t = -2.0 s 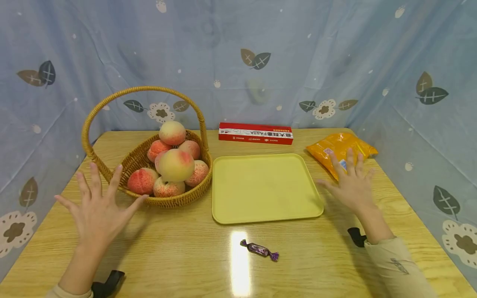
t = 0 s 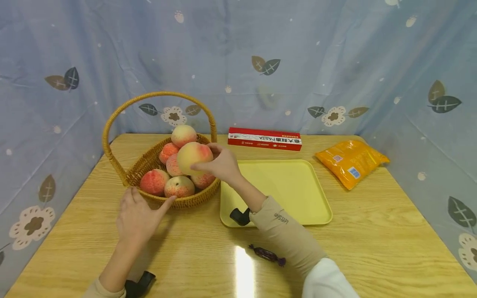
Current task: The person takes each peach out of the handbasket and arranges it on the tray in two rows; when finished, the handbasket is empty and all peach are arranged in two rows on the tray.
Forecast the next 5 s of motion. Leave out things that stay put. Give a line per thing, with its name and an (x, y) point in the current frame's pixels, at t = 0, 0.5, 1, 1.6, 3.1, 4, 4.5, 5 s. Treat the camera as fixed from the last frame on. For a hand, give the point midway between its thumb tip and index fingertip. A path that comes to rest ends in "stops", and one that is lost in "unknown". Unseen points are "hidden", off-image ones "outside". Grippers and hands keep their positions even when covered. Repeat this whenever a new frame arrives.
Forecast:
yellow peach with a pink tip: (195, 158) (227, 145) (238, 152) (234, 163) stops
pink speckled peach: (203, 177) (203, 177) (203, 177) (203, 177) (202, 175) (200, 168) (221, 158) (258, 157)
right hand: (198, 155) (230, 143) (240, 152) (234, 162) (198, 176) (200, 169) (226, 154) (261, 156)

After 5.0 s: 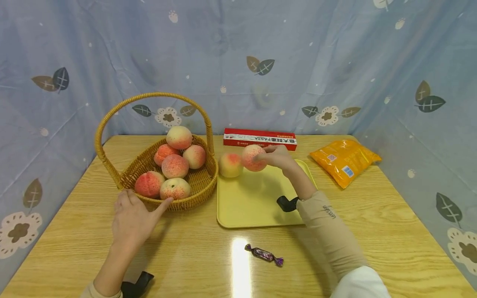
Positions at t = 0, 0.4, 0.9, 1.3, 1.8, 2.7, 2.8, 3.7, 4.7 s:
pink speckled peach: (254, 158) (260, 174) (259, 169) (259, 168) (255, 165) stops
cream and red peach with a dark stem: (175, 190) (175, 190) (175, 190) (175, 190) (175, 190) (175, 190) (175, 190) (178, 184) (238, 158)
right hand: (257, 156) (264, 167) (262, 166) (262, 165) (259, 162) (184, 183) (180, 187) (181, 181) (244, 158)

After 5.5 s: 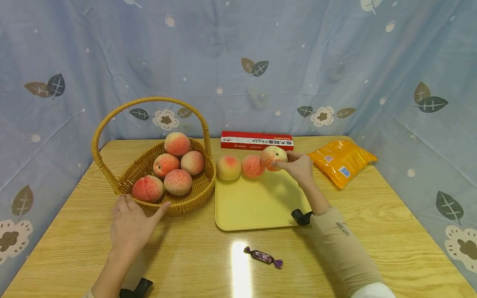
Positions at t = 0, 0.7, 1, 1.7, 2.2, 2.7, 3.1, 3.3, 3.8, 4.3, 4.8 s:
cream peach with pink speckles: (177, 182) (177, 182) (177, 182) (177, 182) (177, 182) (177, 182) (178, 182) (177, 180) (191, 171) (227, 162) (257, 165)
right hand: (279, 158) (281, 162) (282, 161) (266, 149) (205, 166) (175, 178) (178, 180) (177, 178) (194, 168) (233, 159) (264, 164)

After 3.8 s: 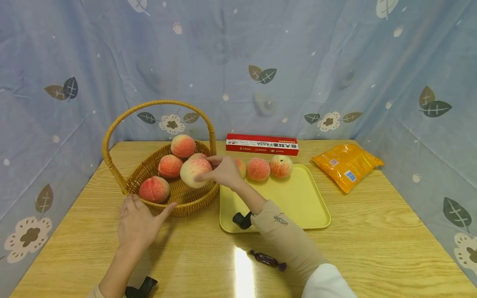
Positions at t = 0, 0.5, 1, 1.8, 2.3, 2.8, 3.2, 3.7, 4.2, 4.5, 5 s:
cream peach with pink speckles: (196, 172) (231, 163) (262, 167) (307, 164) (305, 167) stops
right hand: (200, 169) (238, 160) (269, 166) (312, 163) (307, 167) (310, 166) (309, 166) (287, 148) (219, 164) (200, 164) (196, 164)

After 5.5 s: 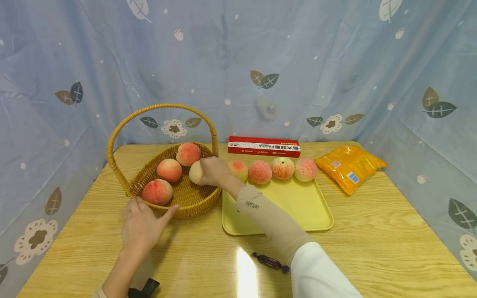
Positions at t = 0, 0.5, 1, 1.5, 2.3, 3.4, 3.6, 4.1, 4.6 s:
pale cream peach with a pink blush: (200, 172) (202, 170) (230, 171) (247, 187) (238, 202) (235, 204) stops
cream peach with a red blush: (188, 154) (188, 154) (188, 154) (188, 154) (188, 154) (188, 154) (188, 154) (188, 154) (191, 163)
right hand: (200, 175) (206, 168) (237, 169) (252, 186) (243, 202) (230, 177) (216, 166) (195, 158) (188, 164)

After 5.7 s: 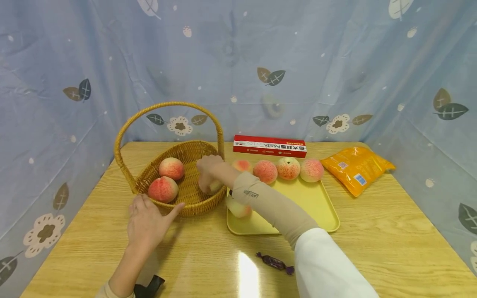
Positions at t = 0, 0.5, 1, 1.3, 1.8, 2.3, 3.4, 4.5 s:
cream peach with a red blush: (211, 183) (214, 168) (255, 172) (268, 187) (268, 198) (271, 205) (268, 201) (267, 202)
right hand: (207, 183) (215, 167) (261, 173) (273, 188) (272, 200) (272, 200) (272, 198) (216, 184)

